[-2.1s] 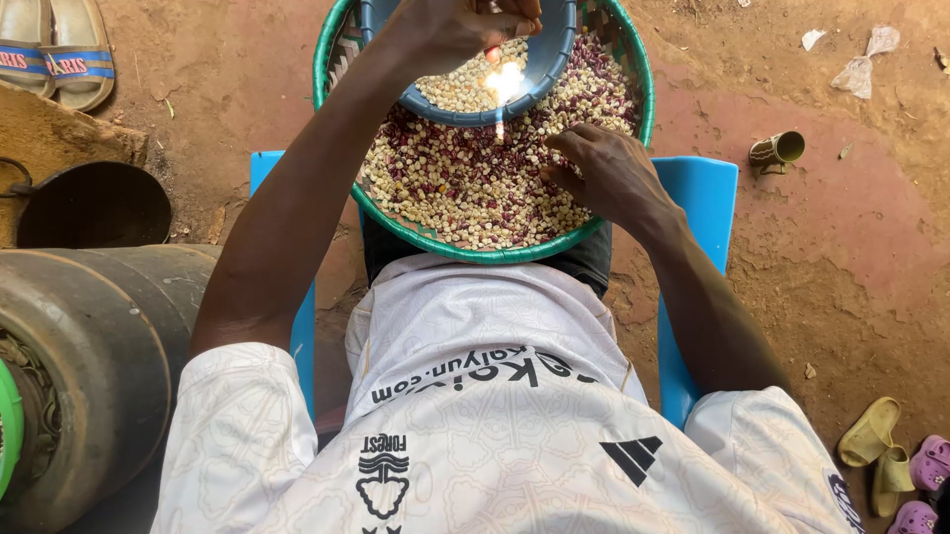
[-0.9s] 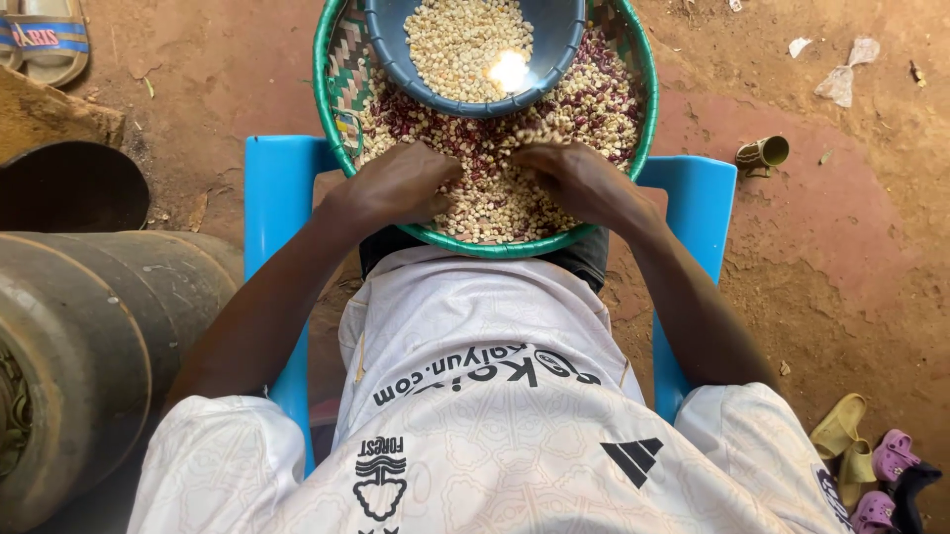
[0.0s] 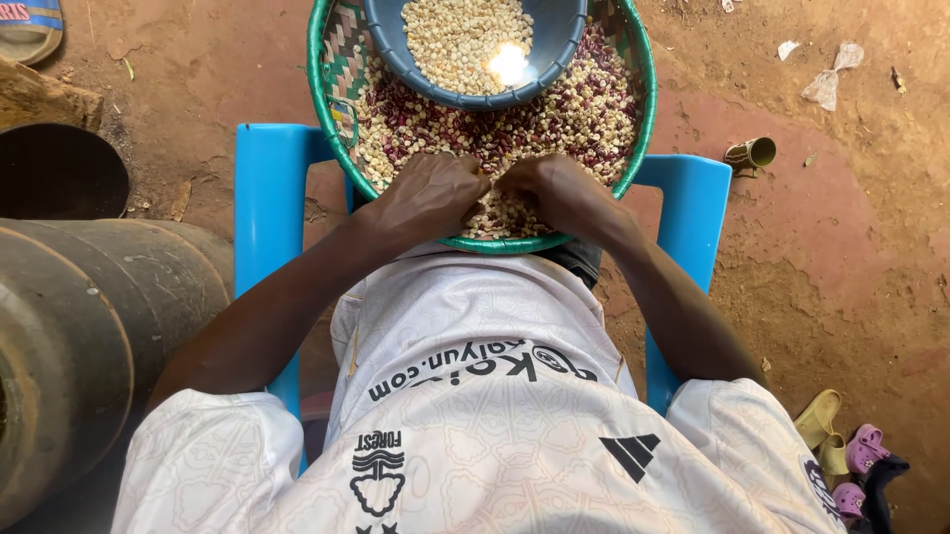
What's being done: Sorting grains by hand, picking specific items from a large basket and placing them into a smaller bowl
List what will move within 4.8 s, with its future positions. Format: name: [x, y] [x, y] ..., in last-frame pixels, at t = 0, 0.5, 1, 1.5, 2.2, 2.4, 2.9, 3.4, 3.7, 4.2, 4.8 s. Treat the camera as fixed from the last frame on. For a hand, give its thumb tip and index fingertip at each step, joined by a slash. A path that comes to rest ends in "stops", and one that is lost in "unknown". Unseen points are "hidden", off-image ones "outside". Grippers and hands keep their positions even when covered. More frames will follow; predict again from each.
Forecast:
left hand: [484, 197]/[476, 191] [499, 215]/[484, 219] [503, 180]/[486, 188] [511, 108]/[541, 139] [509, 110]/[526, 152] [503, 104]/[478, 155] [531, 86]/[488, 128] [531, 145]/[516, 158] [503, 40]/[493, 30] [510, 67]/[507, 47] [531, 160]/[510, 153]
right hand: [510, 190]/[495, 191] [511, 190]/[499, 193] [527, 181]/[537, 198] [549, 155]/[543, 138] [529, 162]/[504, 151] [539, 162]/[526, 158] [512, 179]/[530, 192] [547, 153]/[543, 142] [548, 157]/[545, 149] [520, 171]/[513, 162] [546, 119]/[540, 102]

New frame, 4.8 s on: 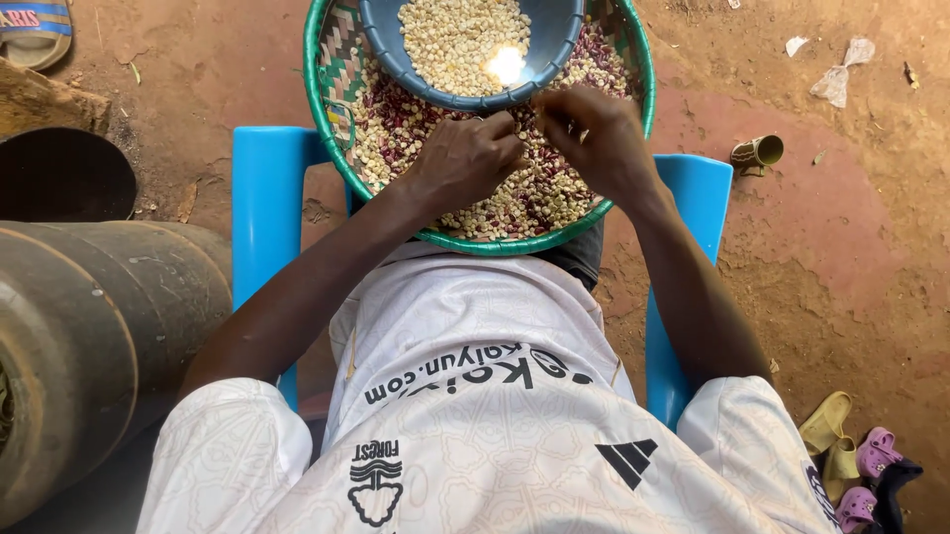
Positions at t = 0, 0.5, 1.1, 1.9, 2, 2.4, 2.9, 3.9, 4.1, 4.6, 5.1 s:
left hand: [529, 161]/[508, 154] [520, 125]/[527, 126] [503, 96]/[507, 91] [510, 109]/[503, 131] [509, 107]/[495, 133] [515, 105]/[484, 142] [499, 93]/[518, 133] [465, 57]/[435, 106] [466, 61]/[435, 111] [476, 70]/[464, 109] [486, 87]/[526, 136]
right hand: [541, 120]/[535, 103] [517, 172]/[511, 168] [529, 108]/[543, 55] [501, 183]/[512, 186] [511, 173]/[505, 165] [503, 190]/[491, 193] [512, 154]/[507, 141] [488, 174]/[477, 170] [473, 190]/[448, 181] [487, 171]/[475, 164] [502, 147]/[492, 139]

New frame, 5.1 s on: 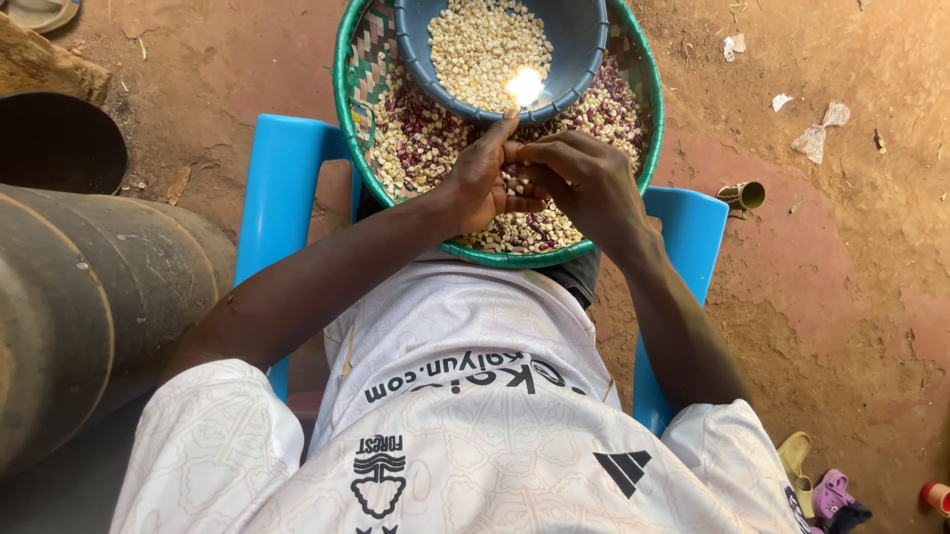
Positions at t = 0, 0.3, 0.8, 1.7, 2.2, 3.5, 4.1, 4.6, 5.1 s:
left hand: [513, 109]/[544, 159] [516, 106]/[556, 153] [519, 100]/[562, 153] [517, 105]/[560, 153] [519, 103]/[556, 148] [498, 94]/[478, 123] [517, 106]/[509, 139] [518, 112]/[535, 149] [521, 101]/[542, 150]
right hand: [524, 166]/[517, 158] [526, 166]/[514, 158] [526, 173]/[509, 167] [516, 185]/[514, 177] [519, 187]/[511, 172] [514, 197]/[501, 187] [501, 208]/[497, 216] [543, 157]/[533, 148] [527, 165]/[515, 153]

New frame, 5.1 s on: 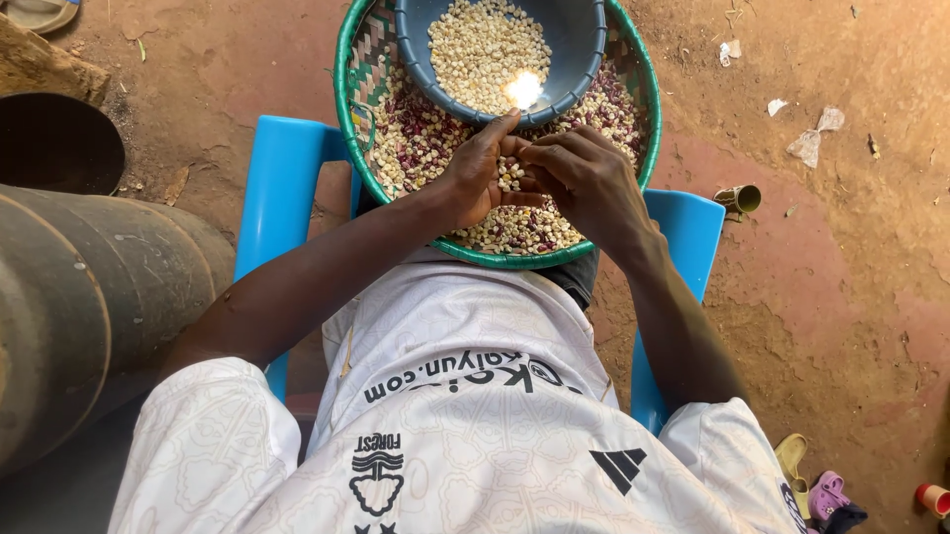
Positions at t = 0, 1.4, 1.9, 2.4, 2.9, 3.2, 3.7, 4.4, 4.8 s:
left hand: [520, 104]/[541, 153] [513, 98]/[541, 144] [512, 98]/[560, 147] [526, 107]/[558, 156] [532, 122]/[516, 162] [540, 132]/[523, 166] [535, 126]/[546, 168] [514, 110]/[510, 147] [516, 109]/[515, 147]
right hand: [526, 168]/[515, 155] [531, 173]/[527, 154] [513, 182]/[510, 162] [517, 171]/[523, 163] [579, 186]/[575, 189] [570, 196]/[570, 203] [551, 169]/[548, 164] [530, 198]/[525, 187] [500, 220]/[487, 217]

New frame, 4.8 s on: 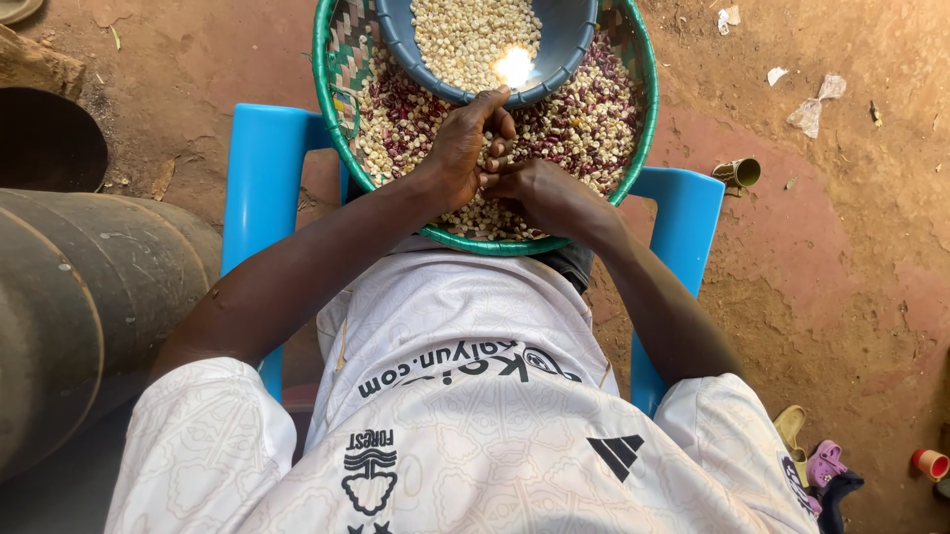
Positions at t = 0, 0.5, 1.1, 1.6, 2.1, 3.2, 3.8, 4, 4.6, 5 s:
left hand: [506, 89]/[506, 130] [506, 89]/[505, 131] [509, 95]/[530, 139] [519, 93]/[533, 132] [518, 87]/[528, 125] [500, 92]/[490, 134] [510, 97]/[508, 136] [515, 102]/[524, 140] [521, 93]/[527, 135] [501, 87]/[503, 137]
right hand: [493, 207]/[479, 204] [498, 205]/[497, 211] [535, 164]/[527, 161] [512, 177]/[510, 165] [501, 179]/[502, 175] [503, 194]/[486, 188] [538, 162]/[533, 160] [541, 150]/[539, 147] [516, 158]/[500, 145] [509, 163]/[513, 154]

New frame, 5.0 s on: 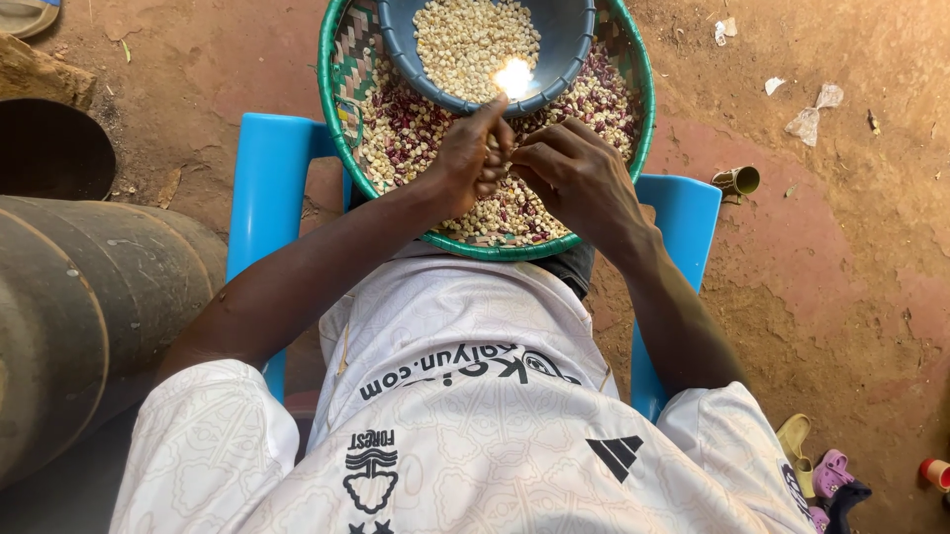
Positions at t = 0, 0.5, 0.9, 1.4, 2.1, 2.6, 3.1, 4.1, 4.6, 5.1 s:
handful of pale maize kernels: [493, 153] [492, 154] [491, 154] [497, 172] hidden hidden hidden hidden hidden [501, 158]
left hand: [501, 97]/[504, 145] [489, 92]/[482, 138] [500, 101]/[499, 143] [510, 97]/[530, 152] [528, 114]/[518, 161] [532, 129]/[517, 165] [543, 137]/[515, 166] [467, 112]/[451, 148] [522, 114]/[494, 151] [516, 103]/[512, 149]
right hand: [509, 170]/[513, 162] [492, 226]/[478, 218] [506, 205]/[494, 196] [516, 167]/[508, 153] [566, 412]/[489, 334] [622, 528]/[489, 459] outside/[439, 481] [478, 242]/[472, 204] [578, 106]/[559, 102] [562, 164]/[549, 161]

